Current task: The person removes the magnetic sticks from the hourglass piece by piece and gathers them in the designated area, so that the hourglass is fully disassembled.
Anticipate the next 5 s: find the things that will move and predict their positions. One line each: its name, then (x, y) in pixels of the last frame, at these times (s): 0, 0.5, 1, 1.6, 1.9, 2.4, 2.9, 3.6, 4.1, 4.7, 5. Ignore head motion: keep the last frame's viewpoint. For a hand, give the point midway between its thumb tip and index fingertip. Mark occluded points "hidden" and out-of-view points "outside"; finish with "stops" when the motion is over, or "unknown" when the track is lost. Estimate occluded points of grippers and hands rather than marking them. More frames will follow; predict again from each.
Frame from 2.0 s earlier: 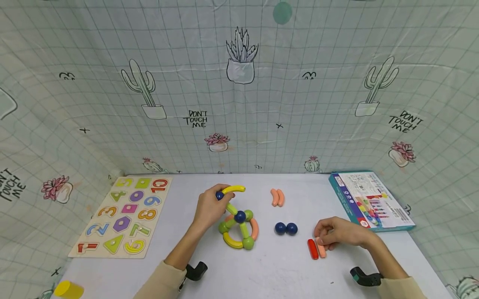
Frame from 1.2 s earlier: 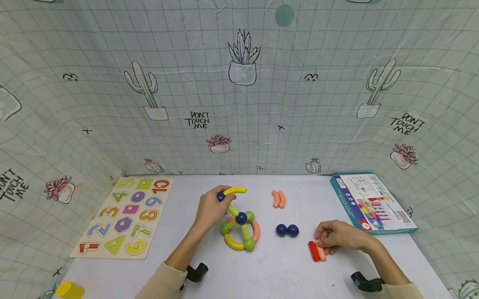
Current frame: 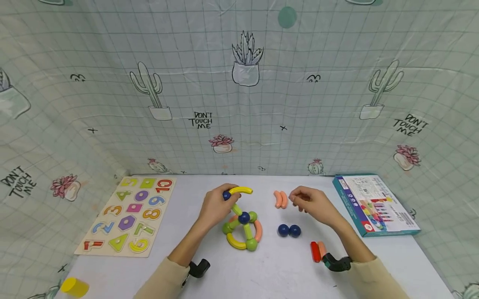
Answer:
yellow curved magnetic stick: (241, 189) (241, 191) (253, 188) (266, 185) (275, 188) (290, 194) (298, 200) (289, 199) stops
dark blue magnetic ball: (227, 195) (231, 196) (237, 196) (239, 196) (242, 197) stops
left hand: (241, 190) (245, 192) (246, 195) (248, 197) (252, 206) (251, 214) stops
right hand: (290, 198) (244, 190) (252, 188) (268, 186) (274, 188) (291, 193) (298, 197) (292, 196) (283, 187) (245, 199) (246, 199)

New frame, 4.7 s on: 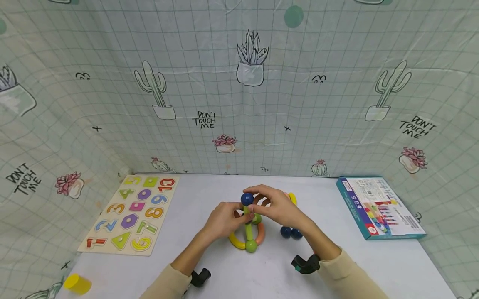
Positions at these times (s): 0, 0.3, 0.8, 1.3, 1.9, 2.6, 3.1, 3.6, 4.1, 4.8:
dark blue magnetic ball: (247, 199) (247, 199) (248, 199) (263, 179) (273, 220) (274, 230) stops
right hand: (248, 199) (249, 200) (248, 199) (264, 182) (273, 219) (274, 229) (275, 228) (274, 226) (251, 208) (240, 210)

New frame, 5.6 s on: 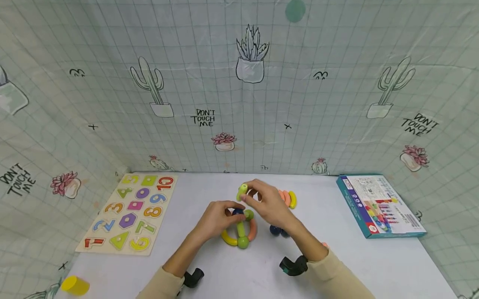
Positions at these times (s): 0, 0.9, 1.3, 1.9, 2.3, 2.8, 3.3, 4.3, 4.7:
light green straight magnetic stick: (242, 193) (302, 198) (331, 243) (332, 253) stops
right hand: (243, 195) (301, 197) (328, 234) (330, 242) (331, 244) (328, 235) (256, 213) (239, 216) (239, 215)

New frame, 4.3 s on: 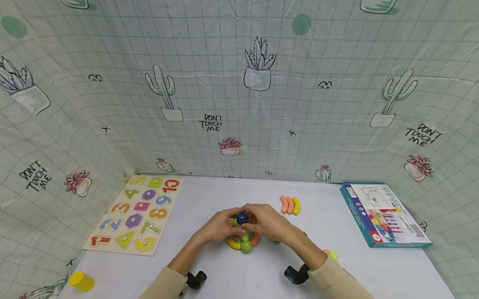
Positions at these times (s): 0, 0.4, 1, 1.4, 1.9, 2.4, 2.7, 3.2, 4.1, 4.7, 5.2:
dark blue magnetic ball: (242, 218) (242, 218) (242, 218) (243, 218) (242, 218) (250, 209) (268, 204) (305, 221) (313, 239) stops
right hand: (243, 219) (243, 219) (243, 220) (243, 220) (242, 220) (250, 209) (267, 205) (303, 220) (312, 237) (313, 235) (298, 221)

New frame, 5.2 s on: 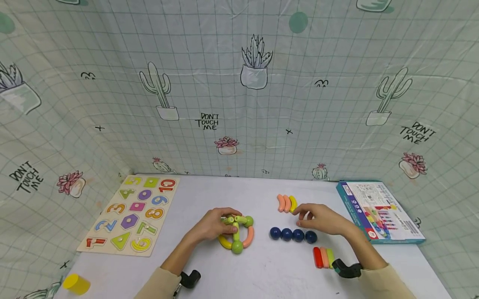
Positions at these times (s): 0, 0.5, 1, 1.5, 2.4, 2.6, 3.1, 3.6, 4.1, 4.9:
light green straight magnetic stick: (242, 219) (242, 220) (243, 221) (242, 218) (278, 198) (297, 199) (335, 244) (330, 289) (330, 289) (326, 289)
right hand: (295, 219) (245, 222) (244, 220) (243, 218) (277, 199) (296, 199) (335, 235) (347, 249) (341, 273) (324, 290)

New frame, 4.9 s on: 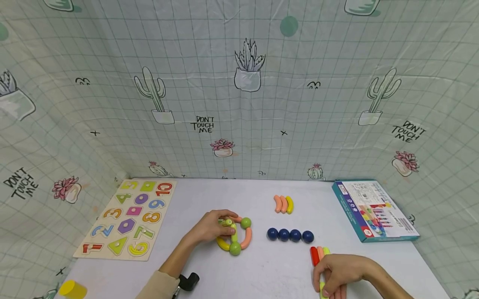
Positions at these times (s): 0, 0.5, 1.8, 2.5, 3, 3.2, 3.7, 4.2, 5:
light green straight magnetic stick: (323, 288) (347, 265) (334, 258) stops
light green straight magnetic stick: (234, 235) (234, 235) (234, 235) (235, 232) (232, 229) (231, 229) (236, 224) (301, 215) (346, 262)
left hand: (239, 222) (239, 223) (239, 223) (239, 224) (233, 220) (227, 220) stops
right hand: (321, 289) (341, 259) (332, 250) (262, 225) (232, 229) (232, 229) (236, 223) (298, 213) (340, 255)

